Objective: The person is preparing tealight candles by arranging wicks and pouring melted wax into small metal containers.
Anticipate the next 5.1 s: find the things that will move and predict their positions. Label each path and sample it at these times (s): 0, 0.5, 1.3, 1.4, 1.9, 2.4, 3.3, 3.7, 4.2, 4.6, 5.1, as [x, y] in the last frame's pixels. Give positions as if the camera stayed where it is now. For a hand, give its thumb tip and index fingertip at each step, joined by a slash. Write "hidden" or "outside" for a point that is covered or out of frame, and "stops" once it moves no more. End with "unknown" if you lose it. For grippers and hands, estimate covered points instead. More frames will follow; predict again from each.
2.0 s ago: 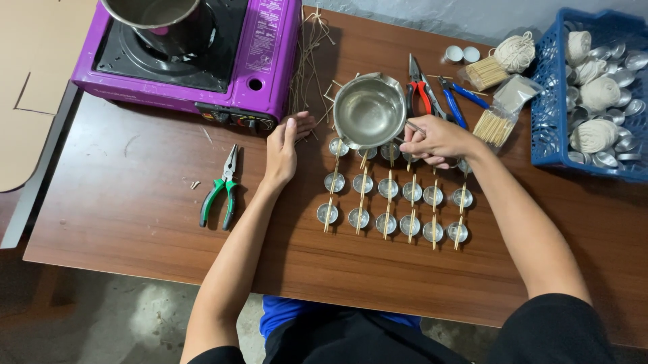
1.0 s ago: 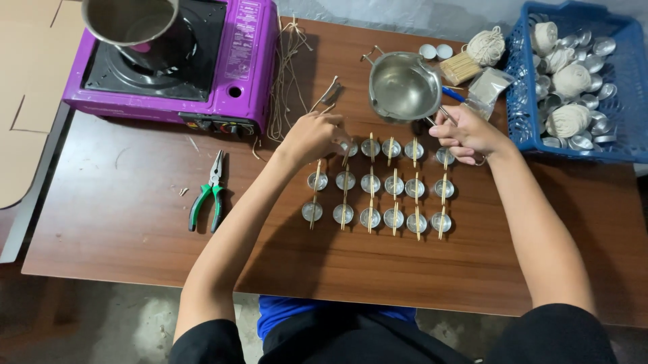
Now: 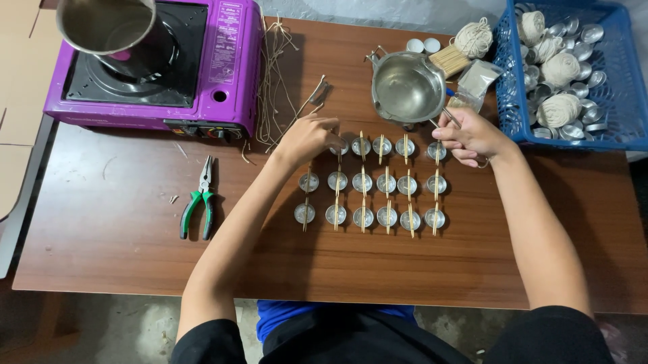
small steel wax pouring pot with handle: [408, 88] [398, 91] [373, 100] [372, 101] [372, 101] [375, 101] [398, 99] [397, 101] [397, 102] [408, 99] [424, 104]
left hand: [340, 145]/[334, 149] [306, 117]/[309, 120] [245, 133]/[268, 152] [246, 133]/[267, 153] [250, 134]/[271, 154] stops
right hand: [436, 134]/[440, 132] [426, 136]/[429, 134] [402, 140]/[410, 138] [401, 140]/[409, 139] [401, 142]/[409, 139] [403, 140]/[410, 137] [424, 140]/[431, 139] [423, 142]/[430, 140] [422, 143]/[430, 141] [432, 142]/[439, 140] [446, 148]/[453, 145]

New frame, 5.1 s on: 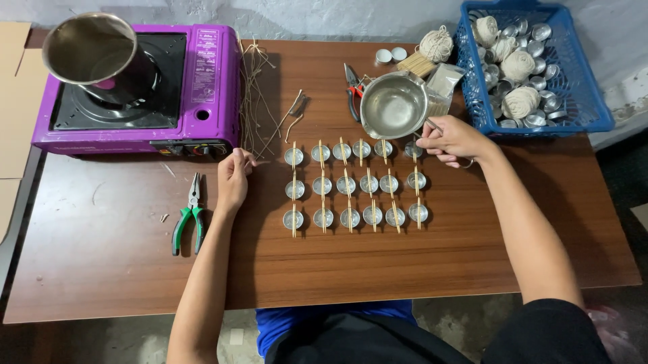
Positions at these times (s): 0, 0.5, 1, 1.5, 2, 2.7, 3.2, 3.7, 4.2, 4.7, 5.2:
small steel wax pouring pot with handle: [394, 105] [396, 107] [398, 107] [407, 104] [415, 110] [414, 110] [415, 109] [439, 104] [452, 109] [450, 115] [451, 115]
right hand: [419, 144]/[425, 141] [420, 145]/[427, 141] [422, 146]/[429, 142] [430, 143]/[436, 141] [437, 149]/[443, 146] [435, 149]/[442, 147] [437, 149]/[443, 147] [459, 146]/[466, 145] [469, 152]/[475, 151] [464, 157]/[471, 156] [465, 158]/[473, 157]

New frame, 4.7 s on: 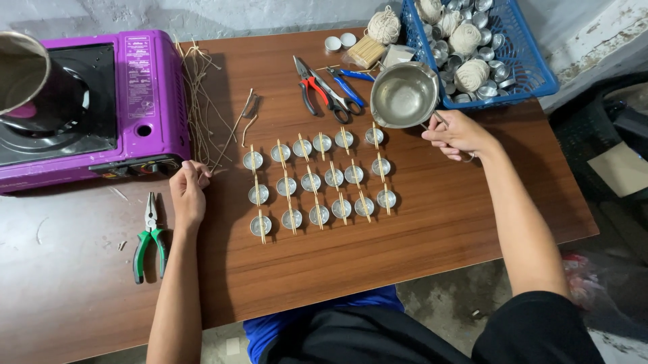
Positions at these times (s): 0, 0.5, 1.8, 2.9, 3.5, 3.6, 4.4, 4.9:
small steel wax pouring pot with handle: [404, 96] [405, 96] [409, 95] [269, 140] [266, 143] [267, 144] [272, 135] [291, 136]
right hand: [423, 136]/[430, 134] [425, 137]/[432, 135] [427, 136]/[434, 133] [312, 169]/[321, 166] [310, 171]/[318, 167] [311, 171]/[318, 167] [314, 165]/[322, 161] [331, 168]/[338, 164]

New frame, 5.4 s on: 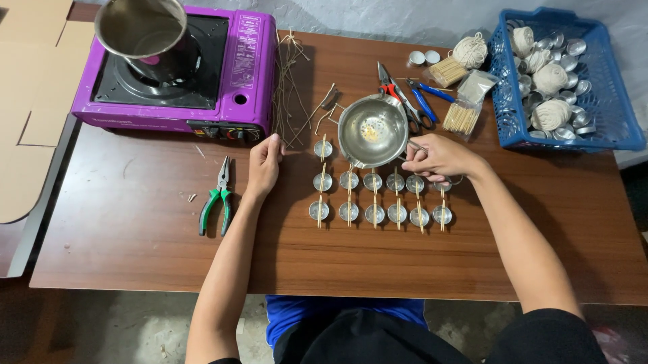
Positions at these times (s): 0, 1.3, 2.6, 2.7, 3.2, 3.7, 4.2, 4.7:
small steel wax pouring pot with handle: [373, 131] [398, 139] [425, 135] [431, 136] [437, 140] [436, 141] [441, 144] [455, 147]
right hand: [405, 170]/[412, 168] [428, 179]/[434, 177] [449, 179]/[458, 178] [455, 181]/[463, 179] [461, 184]/[467, 181] [460, 186]/[468, 184] [462, 188]/[470, 185] [474, 193]/[482, 190]

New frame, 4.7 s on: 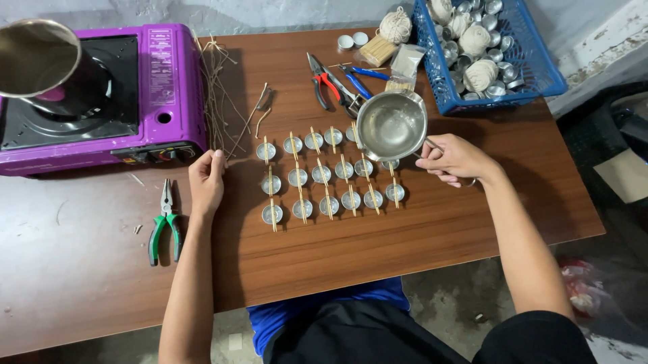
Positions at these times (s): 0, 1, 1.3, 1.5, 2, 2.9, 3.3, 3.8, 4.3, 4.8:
small steel wax pouring pot with handle: [391, 125] [391, 127] [398, 124] [412, 124] [430, 126] [424, 126] [422, 128] [424, 126] [418, 123] [327, 146]
left hand: [220, 149]/[227, 168] [221, 151]/[226, 168] [221, 151]/[227, 168] [236, 152]/[240, 166] [319, 139]/[319, 134] [307, 117]/[303, 104] [308, 122]/[306, 115] [302, 117]/[301, 111] [276, 124]/[274, 120] [229, 168]/[233, 171]
right hand: [417, 167]/[424, 162] [416, 167]/[423, 163] [420, 166]/[427, 162] [432, 168]/[440, 165] [446, 171]/[452, 168] [443, 169]/[449, 167] [442, 171]/[448, 168] [442, 170]/[449, 168] [436, 167]/[443, 166] [359, 184]/[366, 180]

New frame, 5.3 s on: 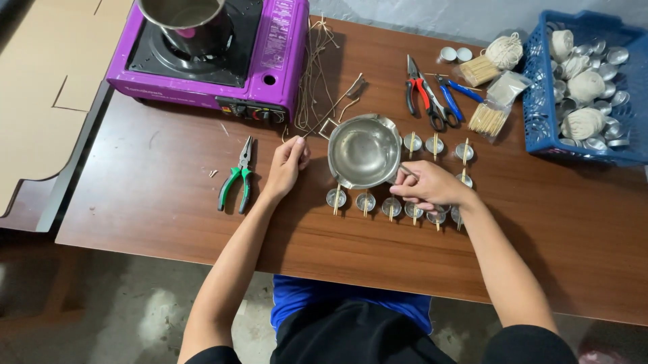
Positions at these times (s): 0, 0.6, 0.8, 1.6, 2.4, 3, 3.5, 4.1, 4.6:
small steel wax pouring pot with handle: [364, 152] [359, 152] [358, 154] [357, 154] [362, 154] [391, 155] [396, 157] stops
left hand: [302, 138]/[306, 158] [301, 138]/[304, 154] [301, 138]/[305, 155] [302, 138]/[305, 155] [301, 137]/[305, 155] [302, 137]/[305, 155] [321, 148]/[321, 163] stops
right hand: [393, 192]/[400, 191] [389, 191]/[395, 192] [389, 192]/[394, 192] [389, 193]/[394, 194] [393, 194]/[400, 195] [418, 198]/[423, 197] [423, 201]/[427, 199] stops

